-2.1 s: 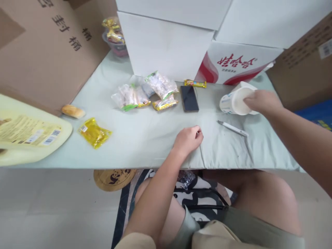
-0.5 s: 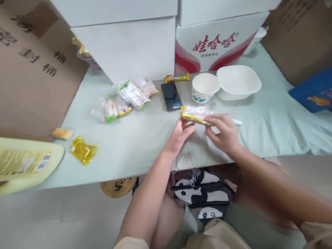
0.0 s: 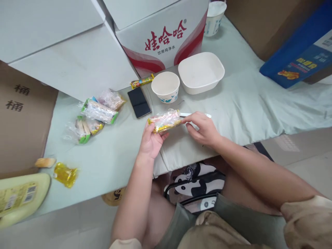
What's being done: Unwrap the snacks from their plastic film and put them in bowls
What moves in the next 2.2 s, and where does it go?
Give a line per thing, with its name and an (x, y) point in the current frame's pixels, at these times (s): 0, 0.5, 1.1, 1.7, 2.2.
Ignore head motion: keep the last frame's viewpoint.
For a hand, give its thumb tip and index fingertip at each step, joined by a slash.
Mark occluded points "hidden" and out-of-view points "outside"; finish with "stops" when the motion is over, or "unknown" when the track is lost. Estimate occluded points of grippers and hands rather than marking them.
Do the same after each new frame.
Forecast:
pair of yellow snack bars: (165, 122) (158, 125) (158, 128) (162, 136) (170, 139)
clear plastic film: (165, 120) (158, 124) (158, 127) (162, 135) (165, 136)
white utility knife: (196, 115) (193, 113) (182, 127) (197, 113) (200, 113)
left hand: (155, 122)/(156, 120) (150, 122)/(153, 119) (160, 132)/(155, 123) (166, 136)/(156, 121) (151, 127)/(149, 129)
right hand: (188, 124)/(181, 124) (195, 116)/(190, 116) (183, 128)/(176, 127) (191, 121)/(185, 115) (177, 137)/(170, 127)

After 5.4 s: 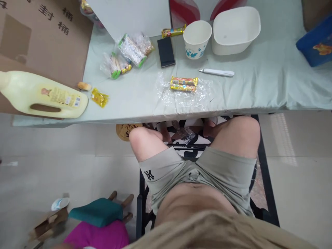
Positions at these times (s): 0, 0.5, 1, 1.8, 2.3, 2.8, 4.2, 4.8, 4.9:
pair of yellow snack bars: (184, 84) (184, 84) (184, 84) (186, 91) (185, 92) (229, 40) (212, 49) stops
clear plastic film: (186, 93) (186, 93) (182, 101) (179, 96) (175, 95) (174, 94) (179, 94) (178, 91) (178, 90)

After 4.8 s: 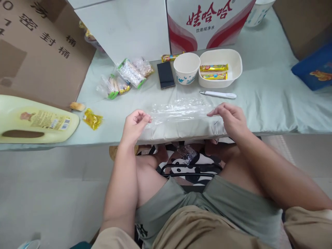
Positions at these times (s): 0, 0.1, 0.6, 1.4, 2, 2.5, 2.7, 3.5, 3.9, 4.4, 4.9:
clear plastic film: (180, 112) (179, 111) (176, 110) (177, 123) (175, 139) (182, 126) (183, 126) (183, 126) (176, 120) (184, 120) (184, 119)
left hand: (151, 115)/(148, 119) (151, 111)/(146, 115) (149, 109)/(147, 109) (157, 123)/(152, 119) (169, 135)/(165, 133) (176, 117)/(179, 114) (174, 118)/(177, 109) (168, 125)/(178, 123) (167, 111)/(166, 112) (176, 117)/(175, 109) (171, 113)/(171, 110)
right hand: (214, 109)/(210, 116) (213, 106)/(211, 108) (203, 102)/(206, 105) (203, 113)/(200, 100) (185, 135)/(186, 133) (187, 114)/(189, 118) (189, 115)/(187, 111) (188, 121)/(190, 99) (195, 132)/(182, 129) (190, 115)/(194, 117) (199, 111)/(196, 109)

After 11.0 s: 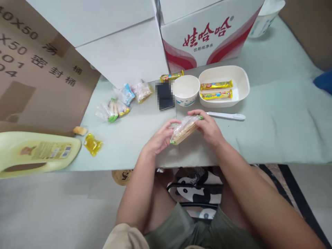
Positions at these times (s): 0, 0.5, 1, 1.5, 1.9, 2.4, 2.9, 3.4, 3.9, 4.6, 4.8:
white utility knife: (226, 116) (226, 116) (204, 122) (210, 121) (218, 124) stops
green-edged biscuit packets: (185, 129) (179, 120) (177, 120) (171, 118) (188, 127) (184, 128) (184, 126) (183, 133) (188, 132) (235, 108) (228, 79)
clear plastic film: (184, 127) (178, 120) (177, 120) (171, 118) (186, 125) (176, 124) (183, 127) (180, 143) (183, 137) (196, 140) (194, 140)
left hand: (176, 131)/(179, 122) (171, 121)/(165, 113) (176, 123)/(168, 108) (168, 119)/(161, 109) (176, 120)/(174, 122) (155, 119)/(150, 117) (168, 125)/(166, 121) (162, 139)/(163, 142) (175, 127)/(172, 130) (171, 131)/(169, 125) (170, 132)/(170, 124)
right hand: (192, 122)/(188, 113) (196, 125)/(191, 119) (204, 121)/(197, 121) (213, 122)/(211, 123) (193, 129)/(190, 116) (208, 120)/(200, 118) (200, 129)/(198, 123) (199, 148)/(199, 150) (199, 137)/(192, 127) (226, 114)/(237, 98) (234, 89)/(225, 73)

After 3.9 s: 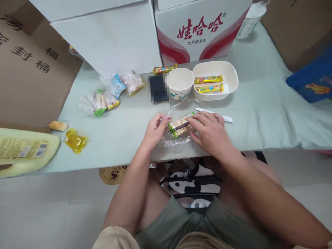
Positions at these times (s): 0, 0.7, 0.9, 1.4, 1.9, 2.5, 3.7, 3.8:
green-edged biscuit packets: (183, 125) (227, 100) (219, 74) (211, 88) (217, 89) stops
clear plastic film: (177, 130) (190, 133) (188, 133) (185, 133) (186, 133) (168, 132) (183, 121) (183, 120)
left hand: (170, 120)/(166, 124) (165, 125)/(163, 119) (164, 126)/(164, 118) (163, 124)/(164, 118) (169, 123)/(164, 116) (130, 104)/(133, 108) (160, 133)/(153, 123) (156, 130)/(149, 124)
right hand: (193, 130)/(186, 121) (219, 106)/(228, 91) (224, 83)/(216, 69) (216, 93)/(209, 87) (220, 93)/(214, 93) (191, 143)/(185, 130) (213, 115)/(215, 115) (215, 113)/(216, 115)

